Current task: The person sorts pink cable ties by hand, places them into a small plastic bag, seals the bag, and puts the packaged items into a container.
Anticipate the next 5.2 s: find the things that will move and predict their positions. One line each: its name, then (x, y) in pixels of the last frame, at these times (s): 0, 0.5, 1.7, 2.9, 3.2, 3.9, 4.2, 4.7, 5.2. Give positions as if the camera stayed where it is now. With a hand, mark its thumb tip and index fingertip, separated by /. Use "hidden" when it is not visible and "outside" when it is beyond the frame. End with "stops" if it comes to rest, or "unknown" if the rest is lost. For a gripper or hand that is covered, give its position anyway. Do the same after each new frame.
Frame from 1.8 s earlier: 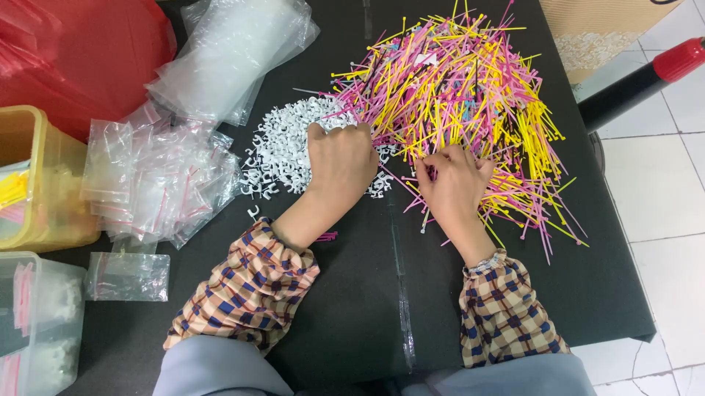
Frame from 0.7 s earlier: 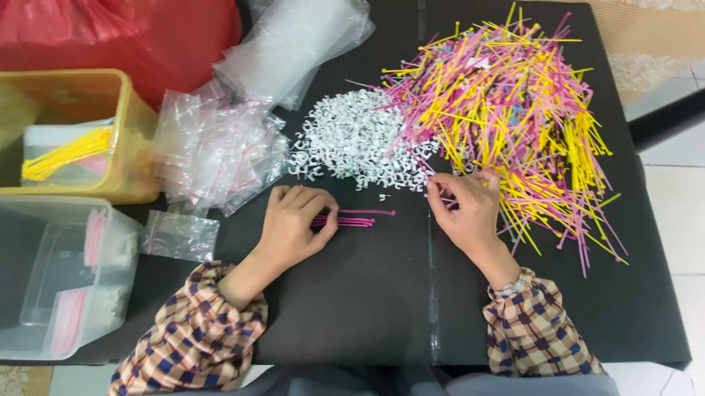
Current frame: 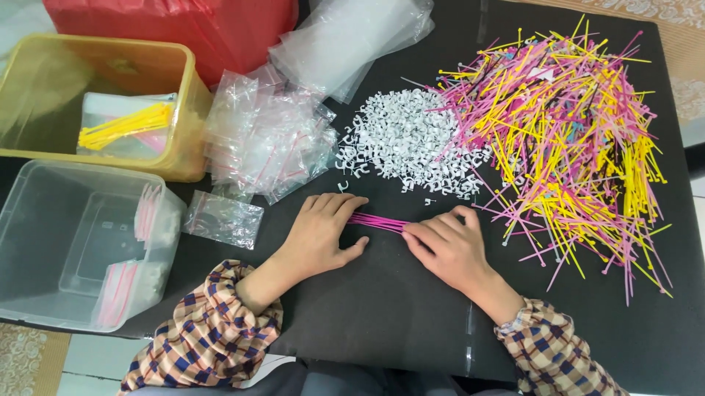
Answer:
bundle of pink cable ties: (377, 222) (380, 224) hidden (400, 224) (400, 224) (375, 225) (373, 223) (382, 229) (410, 233)
left hand: (364, 239)/(365, 199) (363, 230)/(365, 216) (486, 141)/(481, 134) (457, 132)/(468, 124) (412, 179)/(421, 172) (364, 241)/(362, 197) (360, 235)/(361, 201) (362, 229)/(364, 219) (420, 233)/(420, 213)
right hand: (407, 228)/(408, 227) (396, 240)/(396, 214) (504, 158)/(504, 150) (537, 162)/(539, 162) (565, 170)/(562, 169) (439, 211)/(437, 217) (403, 229)/(406, 220) (402, 235)/(403, 222) (458, 200)/(465, 193)

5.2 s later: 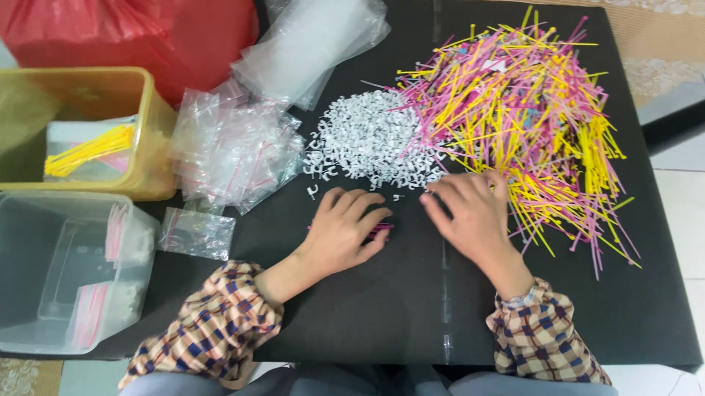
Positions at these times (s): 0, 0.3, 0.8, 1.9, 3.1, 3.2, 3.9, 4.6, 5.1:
bundle of pink cable ties: (377, 230) (377, 230) (377, 230) (377, 230) (347, 226) (348, 227) (359, 224) stops
left hand: (388, 228)/(387, 209) (437, 164)/(440, 155) (429, 134)/(433, 137) (428, 116)/(443, 102) (335, 242)/(335, 209) (336, 241)/(337, 212) (359, 217)/(362, 198) (443, 131)/(440, 123) (435, 124)/(436, 127)
right hand: (424, 194)/(430, 186) (474, 159)/(479, 151) (480, 149)/(490, 151) (505, 141)/(500, 135) (364, 238)/(360, 226) (364, 238)/(361, 219) (419, 190)/(423, 182) (489, 148)/(492, 147) (485, 146)/(493, 137)

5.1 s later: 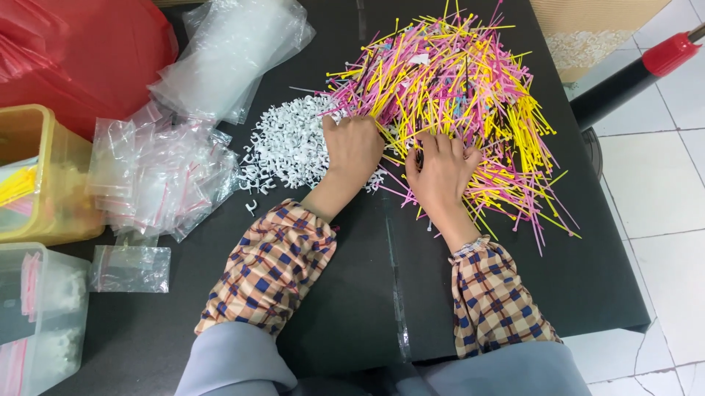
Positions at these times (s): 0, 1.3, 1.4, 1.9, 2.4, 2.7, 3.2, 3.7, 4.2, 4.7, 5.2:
single pink cable tie: hidden (383, 139) (384, 140) (377, 158) (366, 169) (359, 171) (347, 179) (276, 218) (285, 228) (273, 221) hidden
single pink cable tie: hidden hidden hidden hidden hidden (379, 181) (368, 216) (300, 227) (303, 219) (305, 212) (309, 207)
left hand: (364, 129)/(366, 131) (364, 136)/(370, 129) (365, 139)/(372, 133) (365, 159)/(375, 153) (357, 173)/(366, 169) (353, 172)/(364, 166) (354, 195)/(362, 173) (257, 206)/(262, 198) (276, 224)/(277, 215) (258, 212)/(257, 204) (279, 255)/(273, 231)
right hand: (413, 146)/(420, 136) (409, 147)/(407, 144) (409, 147)/(408, 142) (413, 144)/(417, 125) (389, 186)/(385, 148) (389, 182)/(374, 204) (367, 201)/(359, 227) (318, 238)/(307, 228) (308, 246)/(309, 235) (328, 223)/(326, 233) (331, 220)/(328, 229)

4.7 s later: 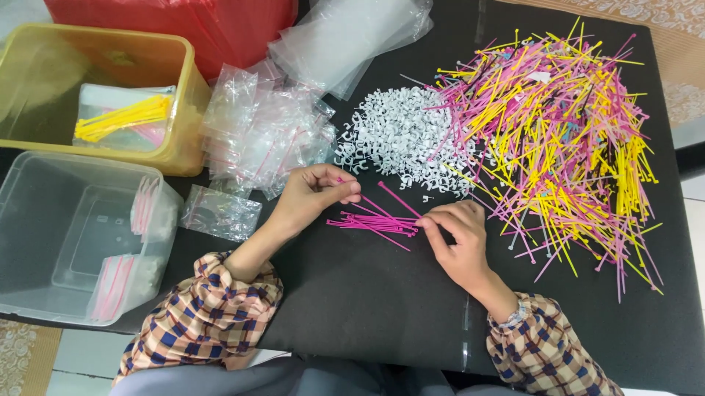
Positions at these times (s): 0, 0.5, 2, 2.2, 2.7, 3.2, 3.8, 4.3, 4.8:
clear plastic bag: hidden hidden hidden hidden hidden (348, 18) (393, 52) (377, 165) (399, 177)
left hand: (357, 189)/(356, 181) (370, 235)/(367, 211) (372, 234)/(368, 213) (351, 181)/(347, 164) (319, 66)/(319, 61) (317, 57)/(320, 64) (333, 68)/(341, 65) (302, 104)/(303, 93) (367, 202)/(364, 174)
right hand: (423, 216)/(417, 225) (429, 213)/(422, 222) (394, 235)/(390, 218) (392, 202)/(391, 181) (340, 76)/(340, 40) (334, 80)/(337, 64) (351, 68)/(350, 47) (452, 171)/(439, 173) (448, 191)/(438, 186)

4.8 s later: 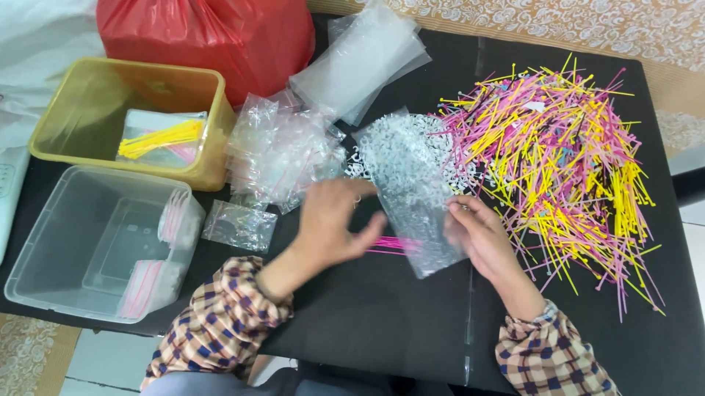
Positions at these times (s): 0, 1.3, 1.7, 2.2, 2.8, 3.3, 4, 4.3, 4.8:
clear plastic bag: (410, 194) (409, 190) (429, 202) (405, 205) (401, 218) (407, 231) (400, 220) (394, 208) (400, 212)
left hand: (380, 214)/(378, 188) (384, 230)/(391, 227) (382, 237)/(383, 235) (397, 261)/(398, 247) (383, 244)/(389, 257) (403, 251)/(405, 267) (396, 254)/(388, 252) (375, 236)/(374, 223) (394, 255)/(392, 229)
right hand: (456, 206)/(446, 201) (430, 233)/(423, 231) (429, 236)/(423, 235) (432, 241)/(423, 243) (410, 265)/(405, 257) (426, 263)/(423, 250) (416, 245)/(414, 235) (409, 249)/(416, 226) (439, 238)/(436, 221)

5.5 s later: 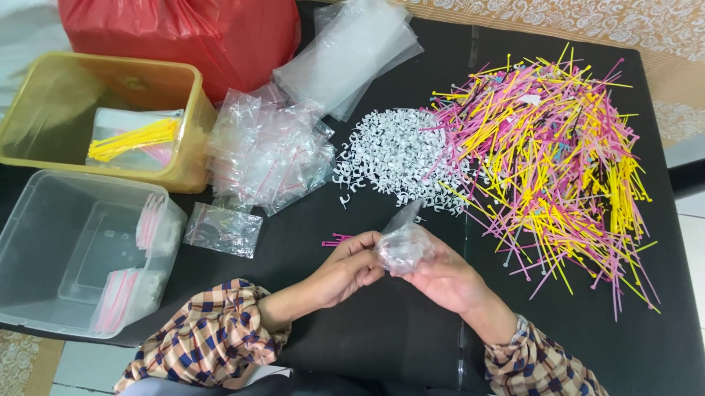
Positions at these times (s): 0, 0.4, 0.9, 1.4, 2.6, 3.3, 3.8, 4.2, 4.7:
clear plastic bag: (402, 241) (398, 235) (407, 232) (384, 251) (377, 259) (377, 260) (379, 245) (382, 252) (381, 235)
left hand: (380, 260)/(391, 251) (393, 272)/(386, 270) (380, 252)/(376, 233) (367, 229)/(370, 234) (368, 227)/(380, 228) (363, 228)/(376, 241) (372, 234)/(375, 237) (370, 227)/(371, 231) (367, 233)/(375, 232)
right hand: (421, 266)/(399, 233) (424, 236)/(402, 235) (436, 230)/(423, 220) (429, 231)/(423, 215) (400, 274)/(418, 278) (409, 286)/(407, 265) (400, 277)/(393, 253) (414, 267)/(396, 249) (421, 260)/(408, 212)

